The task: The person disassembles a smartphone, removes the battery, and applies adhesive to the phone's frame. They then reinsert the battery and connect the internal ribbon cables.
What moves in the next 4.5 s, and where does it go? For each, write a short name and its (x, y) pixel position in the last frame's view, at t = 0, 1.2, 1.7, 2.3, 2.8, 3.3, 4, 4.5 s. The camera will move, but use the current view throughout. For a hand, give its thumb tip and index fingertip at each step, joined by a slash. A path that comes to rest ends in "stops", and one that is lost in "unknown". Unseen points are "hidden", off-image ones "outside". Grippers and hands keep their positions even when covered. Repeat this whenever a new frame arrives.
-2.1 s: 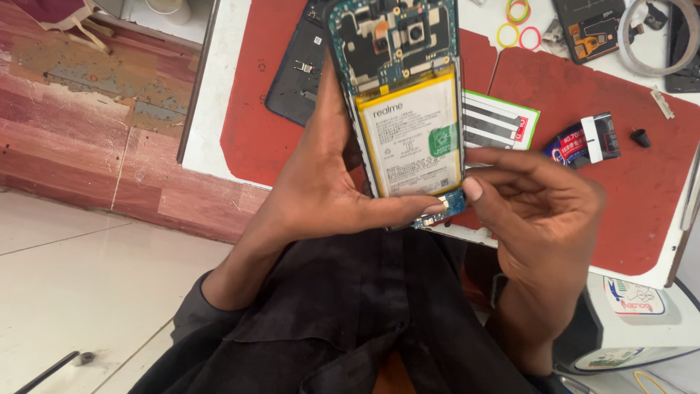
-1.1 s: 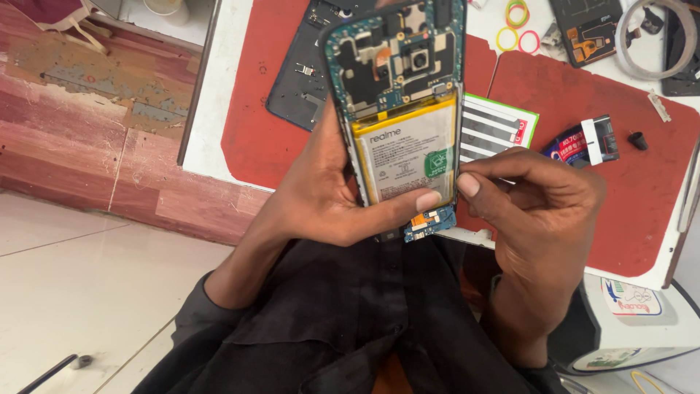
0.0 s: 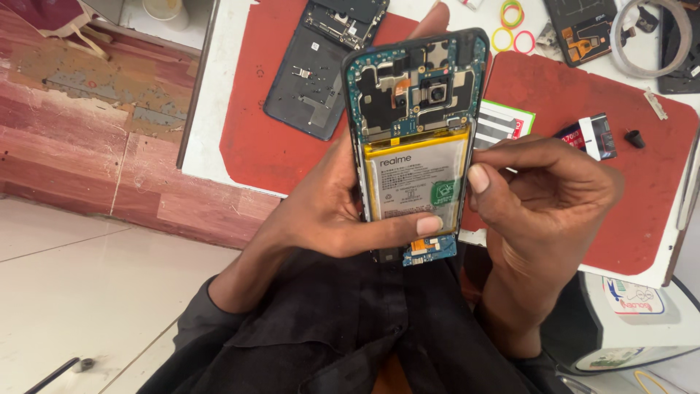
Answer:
opened realme smartphone with exposed battery: (416, 151) (424, 173) (424, 175) (423, 173) (430, 163) (445, 148) (451, 154) (454, 155)
left hand: (430, 227)/(421, 106) (424, 247)/(439, 145) (417, 244)/(426, 134) (419, 244)/(425, 128) (441, 202)/(416, 67) (470, 150)/(502, 112) (486, 138)/(477, 120) (460, 139)/(467, 129)
right hand: (476, 165)/(483, 160) (495, 157)/(507, 138) (483, 156)/(519, 108) (484, 148)/(545, 84) (489, 155)/(509, 110) (491, 150)/(527, 116) (491, 158)/(532, 128) (502, 159)/(527, 128)

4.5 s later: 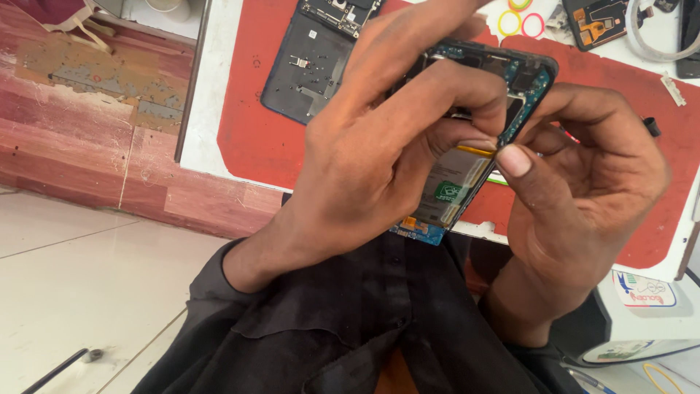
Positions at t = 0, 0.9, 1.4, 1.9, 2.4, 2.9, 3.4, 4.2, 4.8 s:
opened realme smartphone with exposed battery: (457, 142) (456, 153) (466, 154) (477, 157) (471, 153) (469, 153) (457, 144) (457, 153) (450, 154)
left hand: (464, 126)/(470, 113) (452, 150)/(468, 134) (461, 156)/(482, 130) (486, 168)/(513, 123) (490, 140)/(508, 107) (517, 127)/(505, 109) (481, 114)/(496, 83) (478, 126)/(493, 86) (484, 128)/(490, 89)
right hand: (508, 147)/(534, 114) (507, 147)/(527, 117) (504, 142)/(523, 119) (519, 145)/(534, 122) (517, 141)/(527, 119) (519, 139)/(528, 122) (513, 136)/(526, 106) (514, 136)/(522, 127) (505, 137)/(516, 130)

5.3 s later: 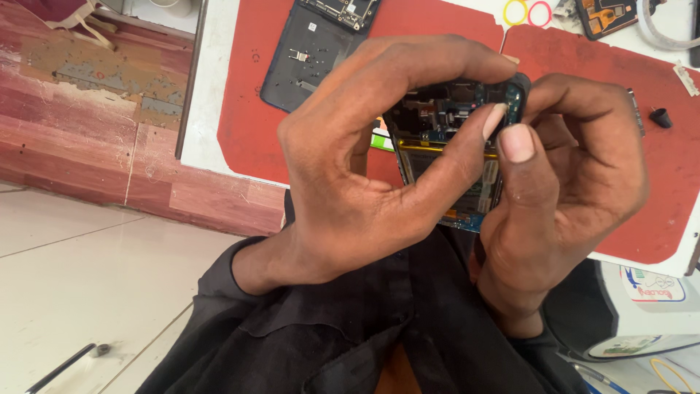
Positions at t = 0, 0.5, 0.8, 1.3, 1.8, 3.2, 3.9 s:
opened realme smartphone with exposed battery: (451, 147) (453, 147) (450, 151) (453, 147) (455, 159) (437, 116) (436, 112)
left hand: (489, 117)/(492, 82) (483, 121)/(480, 92) (482, 125)/(477, 99) (474, 108)/(498, 67) (458, 100)/(481, 77) (376, 57)/(384, 62) (407, 43)/(404, 52)
right hand: (514, 131)/(524, 121) (511, 127)/(526, 122) (512, 131)/(521, 131) (538, 132)/(512, 110) (513, 132)/(509, 74) (486, 219)/(582, 99) (493, 196)/(567, 100)

